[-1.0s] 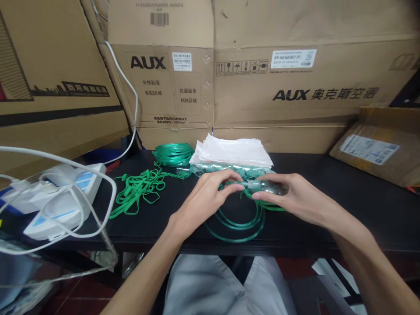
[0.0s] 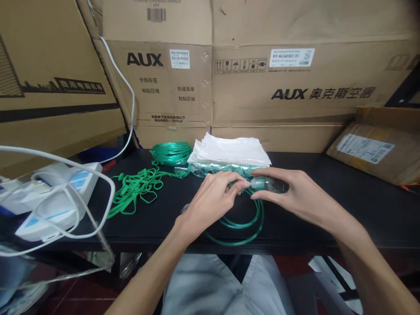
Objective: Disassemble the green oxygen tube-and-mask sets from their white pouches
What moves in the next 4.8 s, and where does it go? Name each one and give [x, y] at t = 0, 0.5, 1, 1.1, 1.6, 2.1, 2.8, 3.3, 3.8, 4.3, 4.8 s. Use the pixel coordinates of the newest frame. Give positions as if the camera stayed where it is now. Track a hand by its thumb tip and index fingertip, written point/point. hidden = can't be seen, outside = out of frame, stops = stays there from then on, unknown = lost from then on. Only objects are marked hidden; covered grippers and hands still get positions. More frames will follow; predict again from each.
clear green oxygen mask with strap: [266, 184] [268, 184] [267, 184] [267, 184] [269, 184] [268, 183] [267, 185] [264, 190] [260, 188] [260, 215] [290, 224]
coiled green oxygen tube: [235, 219] [235, 219] [235, 219] [235, 219] [235, 220] [235, 222] [235, 222] [235, 223] [235, 224] [237, 220] [249, 219]
left hand: [244, 184]/[248, 189] [243, 184]/[246, 190] [243, 184]/[249, 184] [242, 183]/[249, 183] [244, 183]/[249, 181] [240, 181]/[243, 186] [237, 185]/[241, 191] [237, 186]/[241, 193] [238, 187]/[243, 191] [225, 259]/[232, 206] [265, 252]/[267, 238]
right hand: [253, 195]/[249, 177] [259, 194]/[252, 176] [259, 190]/[253, 178] [259, 190]/[253, 181] [261, 188]/[256, 187] [260, 189]/[263, 197] [256, 192]/[249, 180] [254, 194]/[248, 182] [255, 191]/[250, 182] [270, 224]/[250, 201] [277, 245]/[252, 257]

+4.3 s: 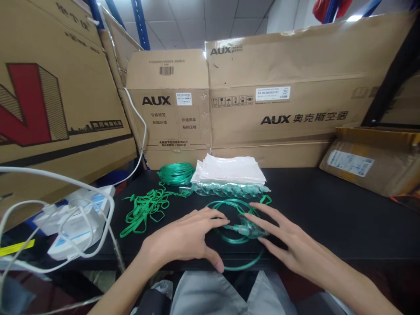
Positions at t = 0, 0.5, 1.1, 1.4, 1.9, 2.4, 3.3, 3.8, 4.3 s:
clear green oxygen mask with strap: [255, 229] [279, 236] [298, 245] [305, 239] [284, 218] [276, 199] [296, 193] [312, 184] hidden
coiled green oxygen tube: [235, 234] [245, 232] [270, 256] [276, 258] [273, 249] [282, 243] [302, 236] [331, 241] hidden
white pouch: [229, 169] [229, 169] [229, 169] [229, 169] [229, 169] [229, 169] [223, 168] [216, 156] [245, 204]
left hand: [226, 271]/[231, 222] [259, 262]/[262, 250] [237, 230]/[244, 218] [243, 229]/[247, 221] [250, 219]/[250, 207] [261, 227]/[267, 219] [261, 173]/[254, 168] [236, 148]/[233, 152] [253, 202]/[255, 207]
right hand: [265, 237]/[245, 216] [270, 256]/[252, 271] [272, 247]/[259, 263] [284, 251]/[268, 253] [279, 236]/[271, 248] [278, 214]/[280, 228] [302, 205]/[301, 212] [330, 206]/[322, 218] unknown

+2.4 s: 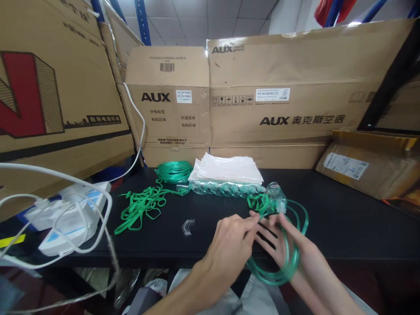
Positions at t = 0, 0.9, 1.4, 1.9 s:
clear green oxygen mask with strap: [274, 199] [293, 194] [309, 185] hidden
coiled green oxygen tube: [278, 243] [298, 237] [326, 242] hidden
white pouch: [226, 168] [222, 168] [215, 155] [242, 204]
left hand: [257, 226]/[264, 219] [259, 173]/[253, 168] [235, 148]/[232, 151] [250, 202]/[253, 207]
right hand: [275, 214]/[277, 228] [299, 206]/[297, 213] [327, 207]/[319, 218] unknown

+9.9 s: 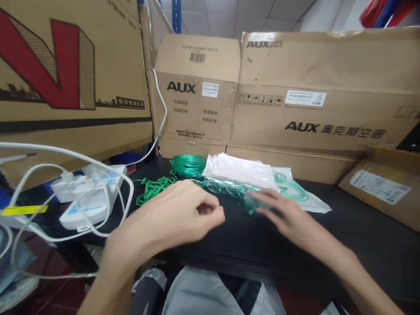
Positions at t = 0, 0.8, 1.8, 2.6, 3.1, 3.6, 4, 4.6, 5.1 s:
clear green oxygen mask: [254, 204] [245, 216] [244, 212] [247, 209] [256, 196] [257, 189] [264, 200] [267, 204] [269, 204]
small metal nose clip: hidden hidden [229, 209] [235, 198] [249, 185] [253, 185] [260, 189] [264, 191] [267, 193]
left hand: [206, 212]/[203, 217] [213, 212]/[213, 214] [224, 203]/[227, 209] [238, 206]/[239, 196] [253, 186]/[248, 198] [255, 185]/[250, 194] [259, 193]/[259, 193] [264, 193]/[262, 192] [265, 195]/[265, 193]
right hand: [261, 209]/[247, 194] [249, 222]/[237, 208] [245, 213]/[244, 203] [246, 203]/[239, 203] [252, 199]/[249, 190] [266, 189]/[258, 180] [268, 191]/[263, 193] [270, 195]/[266, 195] [272, 199]/[270, 201]

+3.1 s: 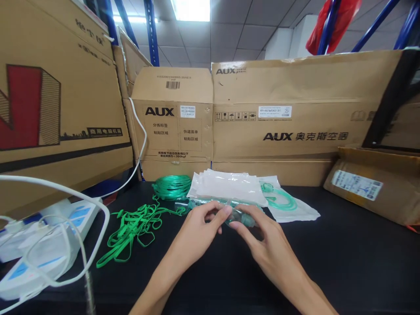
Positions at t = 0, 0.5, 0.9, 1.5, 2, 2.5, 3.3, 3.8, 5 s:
clear green oxygen mask: [239, 219] [237, 212] [245, 224] [248, 228] [249, 229] [247, 230] [251, 231] [249, 232] [246, 238]
small metal nose clip: [230, 207] [232, 207] [239, 211] [243, 214] [246, 216] [251, 223] [250, 224] [249, 228] [247, 229]
left hand: [233, 209]/[231, 221] [233, 209]/[232, 218] [237, 218]/[241, 215] [242, 218]/[243, 214] [243, 219]/[245, 216] [250, 228]/[244, 224] [250, 230]/[246, 231] [249, 231]/[244, 234] [240, 220]/[247, 234]
right hand: [234, 223]/[232, 212] [245, 212]/[239, 200] [246, 213]/[244, 215] [249, 218]/[247, 217] [252, 222]/[251, 225] [252, 224]/[255, 224] [255, 229]/[256, 228] [253, 230]/[256, 235] [259, 222]/[252, 240]

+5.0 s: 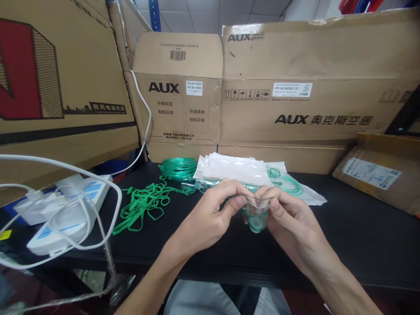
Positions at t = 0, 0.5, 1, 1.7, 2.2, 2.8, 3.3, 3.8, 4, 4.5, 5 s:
clear green oxygen mask: [257, 214] [260, 213] [260, 217] [257, 224] [251, 196] [239, 219] [239, 220] [261, 215] [268, 213] stops
small metal nose clip: [257, 206] [261, 206] [262, 216] [259, 230] [250, 195] [232, 218] [231, 218] [251, 213] [258, 212] stops
green elastic strap: hidden hidden hidden hidden hidden hidden [165, 191] [230, 205] [235, 216] [236, 215] [238, 206]
left hand: [251, 197]/[257, 211] [258, 211]/[259, 206] [264, 220]/[257, 219] [260, 233]/[252, 233] [253, 203]/[252, 206] [184, 189]/[186, 186] [176, 165]/[180, 165] [233, 184]/[239, 181] [234, 199]/[238, 200] [236, 198]/[240, 199] [241, 196]/[246, 187]
right hand: [270, 199]/[263, 216] [277, 197]/[265, 209] [262, 222]/[268, 223] [260, 236]/[266, 236] [257, 195]/[262, 184] [243, 220]/[237, 205] [242, 224]/[235, 207] [259, 220]/[252, 205] [265, 215]/[259, 201] [242, 223]/[237, 224] [254, 194]/[250, 198]

